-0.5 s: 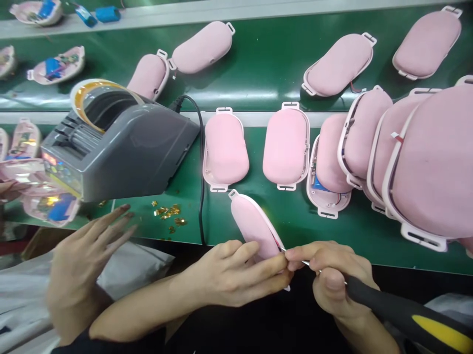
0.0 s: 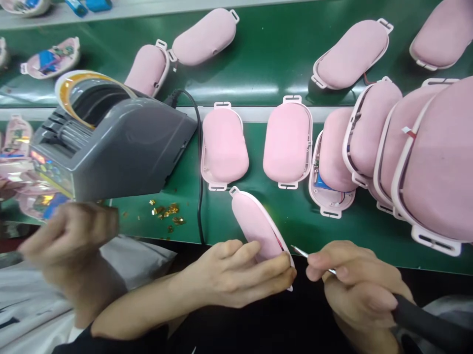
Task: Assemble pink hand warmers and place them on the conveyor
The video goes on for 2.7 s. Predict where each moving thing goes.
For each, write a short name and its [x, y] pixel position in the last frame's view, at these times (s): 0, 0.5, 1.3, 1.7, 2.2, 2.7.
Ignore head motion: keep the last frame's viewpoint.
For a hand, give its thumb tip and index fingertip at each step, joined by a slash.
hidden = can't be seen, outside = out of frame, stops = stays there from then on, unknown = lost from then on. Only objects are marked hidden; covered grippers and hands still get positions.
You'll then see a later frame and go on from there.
pink oval hand warmer: [259, 230] [259, 228] [261, 226] [264, 224] [260, 223] [267, 239]
black and yellow screwdriver: [387, 311] [379, 307] [386, 303] [381, 324] [381, 333] [422, 338]
left hand: [274, 277]/[290, 273] [272, 274]/[289, 272] [274, 268]/[293, 269] [284, 268]/[300, 264] [283, 263]/[300, 253] [281, 257]/[294, 248]

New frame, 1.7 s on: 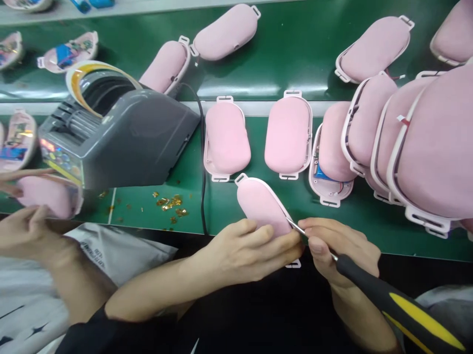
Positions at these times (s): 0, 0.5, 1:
pink oval hand warmer: [266, 211] [262, 211] [270, 223]
black and yellow screwdriver: [377, 293] [377, 301] [413, 300]
left hand: [286, 252]/[301, 248] [285, 248]/[301, 238] [283, 240]/[295, 231]
right hand: [305, 239]/[301, 238] [315, 244]/[310, 246] [331, 264]/[329, 236]

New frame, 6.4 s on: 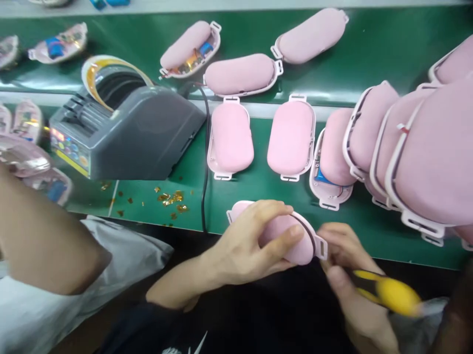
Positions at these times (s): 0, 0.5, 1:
pink oval hand warmer: [281, 234] [295, 244] [283, 228]
black and yellow screwdriver: [373, 285] [333, 273] [441, 282]
left hand: [296, 258]/[304, 217] [291, 260]/[291, 230] [276, 235]/[277, 214]
right hand: [327, 276]/[320, 239] [306, 260]/[315, 243] [382, 269]/[375, 237]

